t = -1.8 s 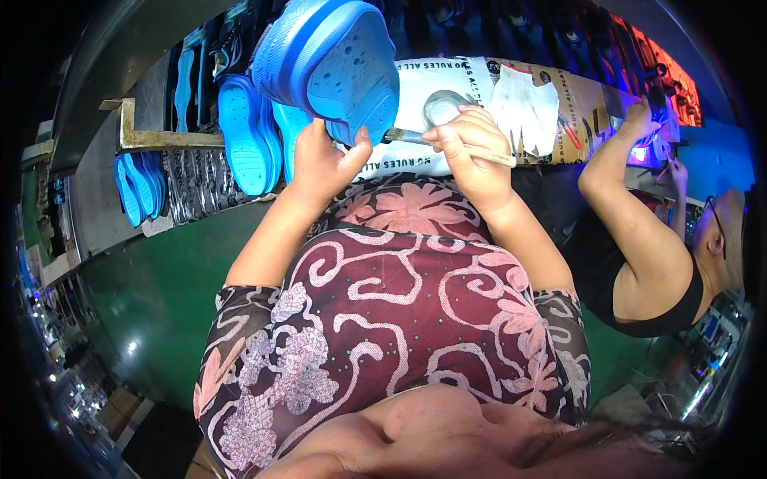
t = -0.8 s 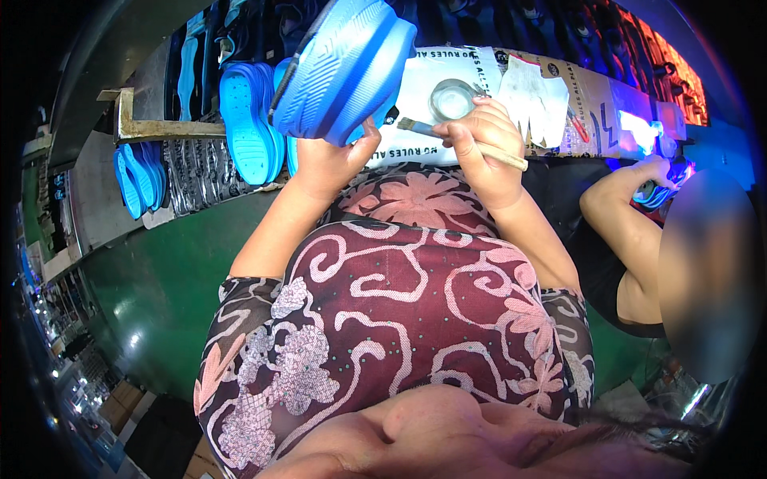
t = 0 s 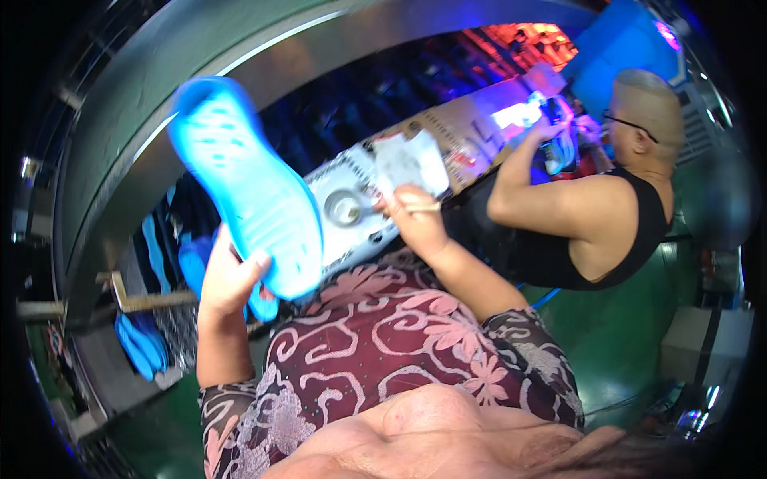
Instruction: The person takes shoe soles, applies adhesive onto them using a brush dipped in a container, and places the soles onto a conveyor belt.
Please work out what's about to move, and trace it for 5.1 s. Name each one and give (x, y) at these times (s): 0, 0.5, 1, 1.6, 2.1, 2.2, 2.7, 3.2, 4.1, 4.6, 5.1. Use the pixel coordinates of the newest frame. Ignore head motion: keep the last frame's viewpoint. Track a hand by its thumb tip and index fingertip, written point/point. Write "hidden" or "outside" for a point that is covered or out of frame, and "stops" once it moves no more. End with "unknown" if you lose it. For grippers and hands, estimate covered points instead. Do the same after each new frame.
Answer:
wooden-handled brush: (407, 208) (412, 222) (382, 217) (384, 217) (334, 245) (335, 246) (338, 246) (333, 251) (357, 238) (395, 228) (396, 228)
blue shoe sole: (249, 192) outside hidden hidden hidden hidden hidden hidden hidden hidden hidden
blue shoe sole: (195, 266) (195, 266) (195, 266) (166, 297) (213, 240) (218, 237) (227, 232) (228, 235) (222, 226) (400, 79) outside
left hand: (267, 251)/(258, 204) outside (199, 301)/(184, 291) (216, 300)/(219, 291) (272, 263)/(260, 249) (275, 263)/(264, 246) (278, 264)/(266, 248) (279, 263)/(266, 245) (272, 252)/(259, 239) (366, 112)/(381, 93) (313, 161)/(317, 138)
right hand: (382, 201)/(380, 211) (407, 207)/(399, 217) (374, 207)/(366, 216) (378, 203)/(371, 216) (321, 237)/(324, 245) (321, 239)/(325, 247) (324, 237)/(328, 244) (318, 248)/(326, 249) (342, 231)/(345, 239) (390, 215)/(385, 227) (390, 214)/(381, 226)

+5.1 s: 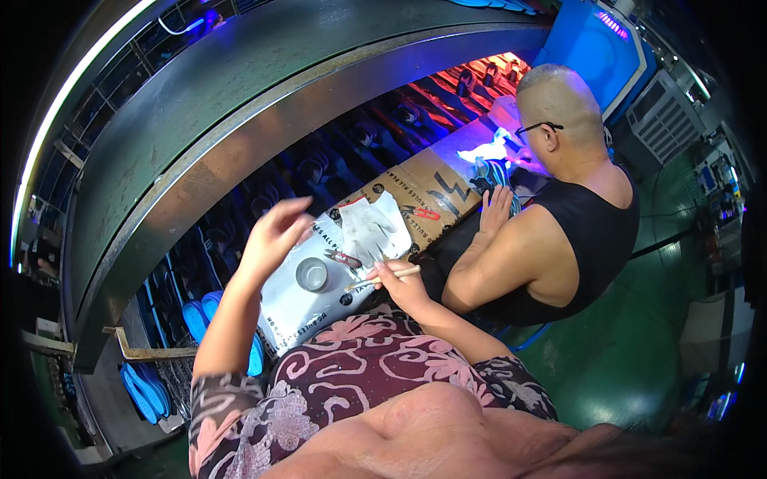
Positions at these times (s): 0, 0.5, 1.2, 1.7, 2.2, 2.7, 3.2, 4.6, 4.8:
wooden-handled brush: (383, 278) (348, 288) (366, 283) (367, 281) (336, 299) (337, 299) (335, 304) (402, 275) (397, 276)
blue shoe sole: (252, 350) (252, 350) (252, 350) (244, 331) (236, 289) (235, 290) (237, 289) (345, 226) (436, 28)
left hand: (304, 225)/(305, 203) (235, 355)/(218, 344) (250, 349)/(240, 345) (255, 346)/(260, 343) (281, 312)/(267, 300) (279, 314)/(261, 298) (283, 315)/(264, 301) (338, 272)/(346, 219) (382, 38)/(387, 42)
right hand: (377, 266)/(370, 278) (341, 278)/(338, 292) (361, 268)/(357, 282) (363, 264)/(358, 280) (322, 290)/(326, 300) (323, 294)/(329, 302) (320, 300)/(327, 303) (388, 267)/(385, 277) (392, 264)/(387, 276)

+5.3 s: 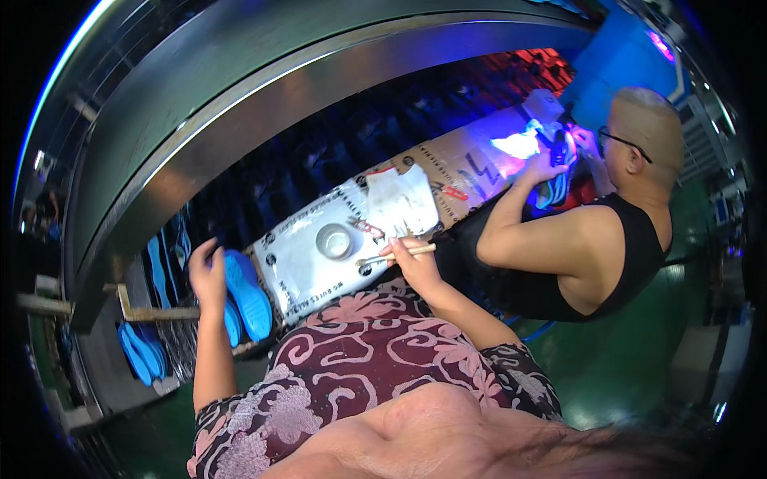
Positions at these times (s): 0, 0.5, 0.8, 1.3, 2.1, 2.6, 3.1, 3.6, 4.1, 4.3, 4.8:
wooden-handled brush: (397, 254) (380, 252) (376, 254) (339, 267) (336, 273) (334, 273) (375, 254) (415, 252) (408, 254) (387, 257) (387, 233)
blue shoe sole: (230, 317) (223, 298) (221, 292) (242, 236) (252, 237) (244, 247) (204, 230) (452, 28) hidden hidden hidden
left hand: (222, 252)/(215, 241) (221, 327)/(215, 329) (225, 315)/(231, 312) (279, 276)/(267, 262) (286, 279)/(276, 268) (284, 276)/(274, 267) (271, 262)/(252, 239) (413, 54)/(426, 53) (290, 241)/(289, 220) (240, 303)/(228, 289) (243, 307)/(242, 297)
right hand: (392, 241)/(383, 255) (376, 238)/(371, 253) (372, 237)/(367, 252) (328, 255)/(328, 267) (325, 266)/(329, 272) (321, 267)/(327, 272) (367, 238)/(363, 253) (416, 236)/(404, 249) (406, 239)/(394, 251) (383, 242)/(374, 256) (380, 221)/(375, 232)

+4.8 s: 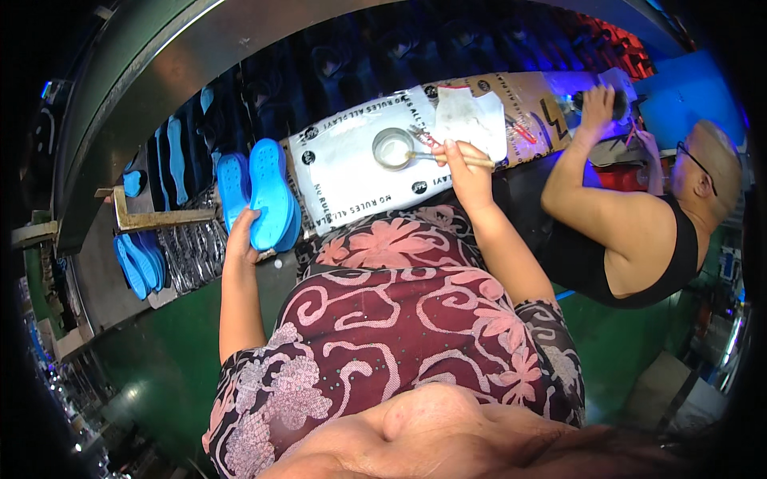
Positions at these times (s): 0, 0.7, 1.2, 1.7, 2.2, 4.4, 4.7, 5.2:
wooden-handled brush: (449, 158) (440, 146) (409, 189) (415, 185) (406, 187) (481, 182) (447, 180) (449, 157)
blue shoe sole: (271, 194) (259, 174) (272, 152) (275, 149) (274, 153) hidden hidden hidden
left hand: (259, 212)/(258, 199) (291, 216)/(281, 194) (327, 186)/(304, 158) (328, 188)/(306, 160) (327, 190)/(306, 166) (515, 24)/(517, 15) (231, 204)/(219, 189) (231, 225)/(221, 222)
right hand: (446, 143)/(435, 153) (441, 130)/(427, 140) (404, 175)/(396, 186) (404, 170)/(401, 182) (394, 173)/(393, 183) (486, 164)/(466, 175) (450, 163)/(433, 175) (449, 140)/(435, 151)

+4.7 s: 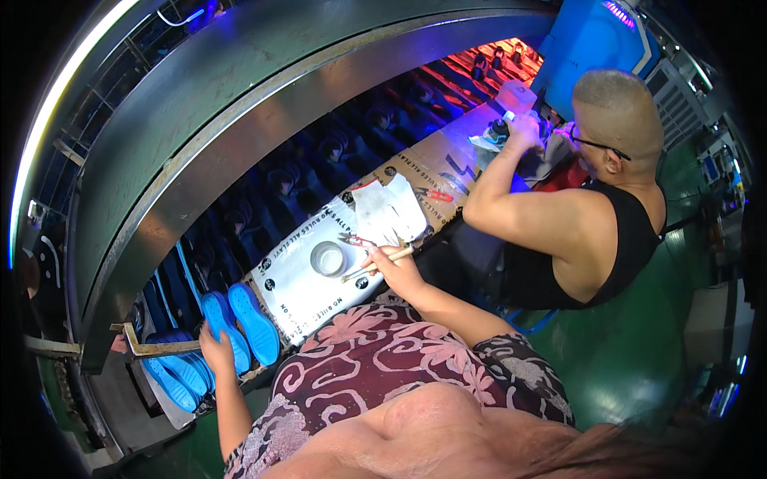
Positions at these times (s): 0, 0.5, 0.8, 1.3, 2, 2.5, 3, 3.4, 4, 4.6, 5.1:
wooden-handled brush: (378, 263) (374, 245) (349, 250) (361, 243) (339, 282) (338, 283) (337, 285) (346, 280) (368, 268) (396, 255) (387, 255)
blue shoe sole: (224, 329) (224, 329) (224, 329) (226, 319) (249, 261) (248, 263) (247, 266) (250, 271) (213, 255) outside hidden
left hand: (225, 333)/(212, 322) (230, 351)/(222, 350) (225, 357)/(217, 357) (241, 338)/(241, 329) (288, 296)/(268, 284) (288, 299)/(267, 286) (288, 296)/(267, 285) (291, 298)/(277, 290) (273, 286)/(258, 274) (357, 1)/(368, 11) (242, 299)/(235, 287)
right hand: (373, 250)/(366, 264) (367, 232)/(363, 245) (336, 249)/(342, 251) (355, 233)/(350, 244) (329, 275)/(331, 281) (327, 275)/(332, 283) (322, 283)/(329, 286) (335, 270)/(337, 281) (358, 258)/(359, 267) (392, 241)/(386, 253) (382, 242)/(373, 255)

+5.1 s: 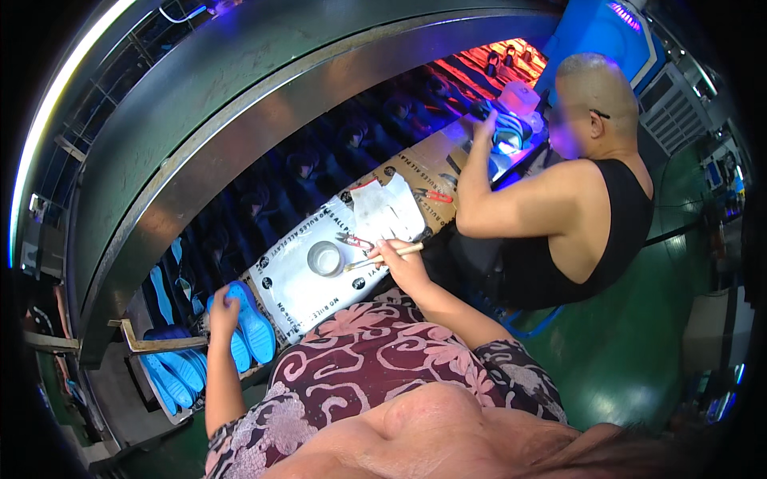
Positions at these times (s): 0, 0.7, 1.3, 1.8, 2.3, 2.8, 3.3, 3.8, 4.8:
wooden-handled brush: (385, 256) (375, 263) (330, 284) (337, 277) (335, 278) (328, 293) (328, 290) (334, 282) (391, 259)
blue shoe sole: (252, 321) (250, 309) (237, 269) (238, 272) (243, 273) (242, 292) (247, 292) (246, 297) (423, 0)
left hand: (239, 301)/(232, 289) (258, 330)/(268, 327) (285, 301)/(273, 289) (287, 305)/(273, 292) (291, 305)/(276, 292) (289, 300)/(277, 285) (290, 298)/(281, 285) (287, 299)/(278, 286) (358, 26)/(365, 41)
right hand: (380, 243)/(371, 256) (368, 249)/(364, 264) (316, 279)/(322, 286) (321, 270)/(327, 280) (317, 275)/(327, 281) (313, 292)/(323, 293) (312, 289)/(321, 290) (318, 277)/(326, 285) (387, 244)/(379, 259)

